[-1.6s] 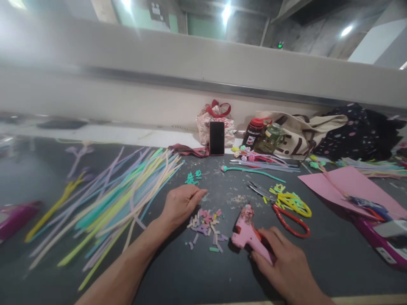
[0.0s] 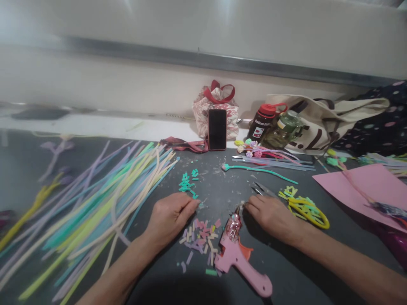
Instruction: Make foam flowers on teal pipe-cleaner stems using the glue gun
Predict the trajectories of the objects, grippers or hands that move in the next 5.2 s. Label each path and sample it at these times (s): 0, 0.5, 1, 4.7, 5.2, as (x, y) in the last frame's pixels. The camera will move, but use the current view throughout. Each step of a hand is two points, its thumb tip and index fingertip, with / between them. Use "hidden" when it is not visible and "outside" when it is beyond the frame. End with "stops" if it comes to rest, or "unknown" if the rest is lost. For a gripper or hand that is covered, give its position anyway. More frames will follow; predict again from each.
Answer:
left hand: (197, 204)/(193, 214) (196, 202)/(190, 214) (197, 204)/(191, 214) (158, 261)/(170, 249) (171, 255)/(178, 246)
right hand: (251, 211)/(249, 215) (261, 193)/(256, 197) (250, 208)/(245, 210) unknown

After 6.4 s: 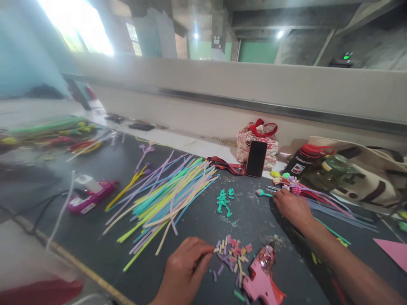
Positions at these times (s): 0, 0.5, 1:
left hand: (209, 254)/(215, 254) (247, 259)/(255, 262) (265, 248)/(264, 241)
right hand: (276, 198)/(275, 198) (276, 248)/(280, 255) (263, 237)/(266, 251)

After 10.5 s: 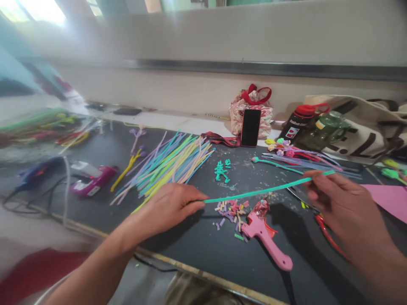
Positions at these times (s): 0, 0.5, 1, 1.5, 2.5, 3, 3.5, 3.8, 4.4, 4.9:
teal pipe cleaner: (267, 191) (256, 179) (256, 184) (250, 190) (253, 187) (253, 187) (254, 189) (255, 190) (253, 189) (255, 187)
left hand: (207, 203)/(213, 201) (251, 182)/(251, 184) (252, 186)/(254, 187) (248, 190)/(249, 193) (253, 189)/(251, 191) (255, 191)/(252, 190) (257, 192)/(252, 194) (252, 191)/(252, 193) stops

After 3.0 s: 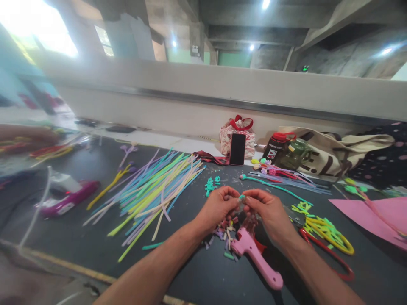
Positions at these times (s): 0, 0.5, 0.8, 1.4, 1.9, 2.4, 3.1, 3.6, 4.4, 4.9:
teal pipe cleaner: (241, 198) (243, 201) (243, 202) (241, 201) (243, 198) (242, 198) (242, 212) (247, 211) (183, 232) (244, 204)
left hand: (243, 202)/(240, 201) (245, 203)/(241, 206) (240, 202)/(241, 205) (241, 204)/(240, 206) (242, 200)/(240, 203) (245, 203)/(240, 206) (242, 216)/(238, 215) (247, 211)/(244, 217) (239, 209)/(242, 213) (245, 204)/(240, 208)
right hand: (244, 198)/(242, 196) (244, 203)/(242, 201) (245, 203)/(246, 205) (246, 205)/(241, 205) (246, 204)/(245, 204) (248, 207)/(240, 205) (241, 218)/(241, 212) (246, 215)/(251, 222) (248, 209)/(244, 210) (246, 204)/(242, 206)

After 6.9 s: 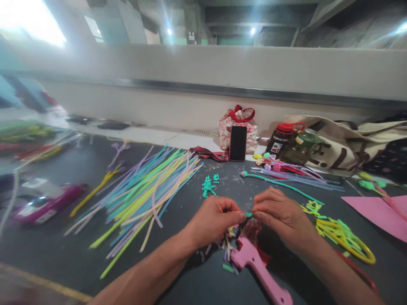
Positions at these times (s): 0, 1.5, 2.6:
left hand: (246, 216)/(240, 222) (251, 218)/(246, 225) (247, 229)/(247, 245)
right hand: (255, 214)/(250, 217) (251, 210)/(250, 214) (260, 205)/(259, 205)

